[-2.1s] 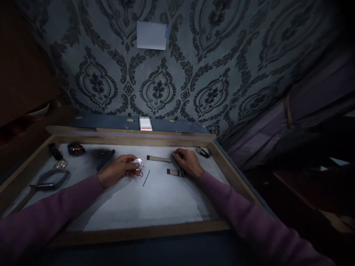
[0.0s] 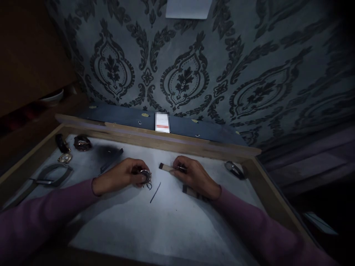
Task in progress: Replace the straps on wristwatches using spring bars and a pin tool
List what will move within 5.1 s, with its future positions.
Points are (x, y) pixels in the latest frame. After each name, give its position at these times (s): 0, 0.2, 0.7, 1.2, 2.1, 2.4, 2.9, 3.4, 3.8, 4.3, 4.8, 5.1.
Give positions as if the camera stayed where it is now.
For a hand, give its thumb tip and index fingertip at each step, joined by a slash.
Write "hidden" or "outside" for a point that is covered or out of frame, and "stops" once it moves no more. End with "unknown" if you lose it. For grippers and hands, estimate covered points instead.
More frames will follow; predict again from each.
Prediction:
round metal watch case: (145, 176) (146, 177) (149, 171) (149, 182) (149, 189) (149, 193) (148, 195) (147, 198) stops
long tan leather watch strap: (168, 168) (168, 168) (171, 168) (174, 181) (175, 196) (176, 200) (175, 203) stops
small silver pin tool: (181, 168) (181, 168) (182, 167) hidden hidden (170, 176) (176, 182) hidden hidden hidden hidden hidden
left hand: (151, 181)/(149, 176) (152, 179)/(147, 177) (159, 172)/(156, 168) (161, 171)/(156, 177) (163, 181)/(155, 187) (163, 183)/(155, 190) (162, 186)/(155, 192) (161, 189)/(154, 194) stops
right hand: (172, 171)/(175, 171) (172, 171)/(174, 171) (172, 168)/(175, 173) (166, 178)/(173, 180) (170, 176)/(164, 163) (168, 181)/(169, 178) (163, 186)/(169, 188) (161, 186)/(163, 190) stops

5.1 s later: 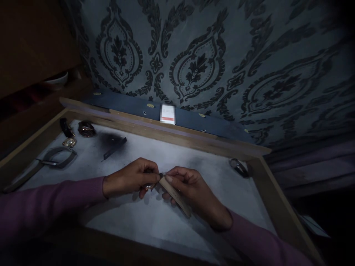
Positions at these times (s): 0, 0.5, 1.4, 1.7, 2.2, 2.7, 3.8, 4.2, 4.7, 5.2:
round metal watch case: (149, 187) (149, 187) (148, 188) (148, 188) (148, 188) (148, 189) (148, 191) (147, 187) (147, 176) (149, 177)
long tan leather watch strap: (175, 194) (175, 195) (174, 196) (174, 196) (175, 197) (174, 199) (167, 192) (169, 187) (174, 184) (172, 187)
left hand: (162, 178)/(157, 183) (164, 179)/(157, 184) (163, 179)/(156, 185) (162, 180)/(157, 185) (161, 181)/(156, 186) (161, 181)/(154, 186) (161, 183)/(154, 188) (161, 181)/(158, 181) (157, 186)/(154, 184) (157, 184)/(155, 179)
right hand: (163, 175)/(164, 180) (163, 176)/(164, 180) (162, 176)/(164, 181) (162, 177)/(164, 182) (161, 177)/(162, 182) (160, 178)/(160, 184) (159, 180)/(160, 194) (162, 176)/(164, 190) (169, 175)/(167, 185) (167, 177)/(165, 190)

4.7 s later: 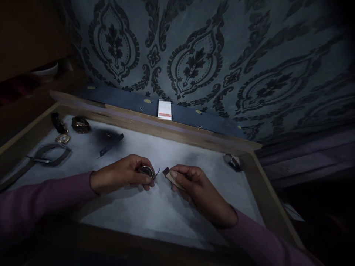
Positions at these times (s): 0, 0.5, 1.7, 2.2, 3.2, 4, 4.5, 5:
round metal watch case: (146, 172) (148, 173) (149, 172) (152, 171) (153, 175) (151, 172) stops
left hand: (156, 182)/(153, 180) (156, 179)/(154, 174) (157, 181)/(154, 178) (151, 185)/(159, 177) (162, 180)/(159, 181) (160, 173)/(156, 177) stops
right hand: (167, 170)/(166, 181) (166, 173)/(163, 185) (163, 174)/(165, 188) (164, 173)/(163, 185) (168, 171)/(168, 183) (165, 175)/(163, 184) (167, 174)/(162, 174) (167, 175)/(162, 174)

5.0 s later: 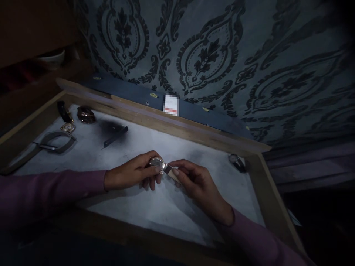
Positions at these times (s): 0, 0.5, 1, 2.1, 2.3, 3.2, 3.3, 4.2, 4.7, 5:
round metal watch case: (157, 165) (157, 165) (158, 165) (157, 165) (157, 165) (154, 173) (154, 173) (155, 170) stops
long tan leather watch strap: (174, 175) (174, 175) (174, 175) (171, 176) (170, 177) (167, 184) stops
small silver pin tool: (175, 168) (175, 167) (175, 167) (173, 169) (172, 171) hidden hidden hidden (169, 176) (168, 177)
left hand: (164, 167)/(162, 170) (163, 169)/(163, 172) (164, 170)/(164, 171) (164, 169)/(162, 171) (165, 171)/(160, 170) (163, 171)/(157, 177) (163, 170)/(157, 177) (166, 167)/(161, 177) (167, 173)/(156, 180) (165, 175)/(155, 180)
right hand: (171, 170)/(165, 169) (172, 169)/(165, 168) (173, 169)/(165, 168) (172, 171)/(163, 168) (170, 173)/(162, 170) (168, 179)/(157, 178) (167, 179)/(157, 179) (169, 177)/(159, 176) (169, 179)/(160, 175) (169, 180)/(162, 178)

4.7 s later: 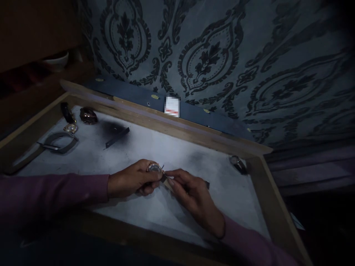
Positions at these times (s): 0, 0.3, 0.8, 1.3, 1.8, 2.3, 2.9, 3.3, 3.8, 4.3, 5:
left hand: (168, 174)/(157, 181) (166, 176)/(157, 181) (164, 179)/(156, 183) (167, 181)/(158, 183) (168, 182)/(157, 183) stops
right hand: (170, 180)/(161, 176) (170, 181)/(164, 179) (169, 179)/(168, 185) (167, 176)/(166, 184) (167, 177)/(164, 187) (166, 179)/(163, 190) (167, 180)/(165, 191) (169, 179)/(162, 187) (168, 178)/(161, 184) (168, 179)/(160, 185) (169, 178)/(165, 188)

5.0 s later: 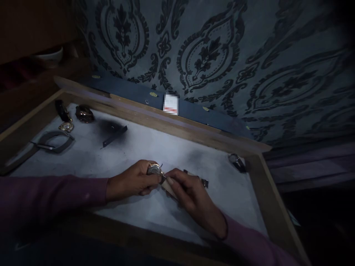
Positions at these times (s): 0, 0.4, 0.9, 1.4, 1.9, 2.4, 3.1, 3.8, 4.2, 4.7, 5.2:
small silver pin tool: (165, 176) (171, 174) (168, 177) (168, 177) (168, 177) (173, 170) (173, 171) (167, 176) stops
right hand: (167, 178)/(163, 187) (166, 175)/(169, 183) (162, 178)/(165, 185) (163, 179)/(170, 188) (161, 179)/(170, 189) (169, 174)/(166, 163) (175, 175)/(175, 186) (172, 178)/(162, 181) (171, 178)/(159, 179) (170, 179)/(158, 183) (170, 180)/(159, 188)

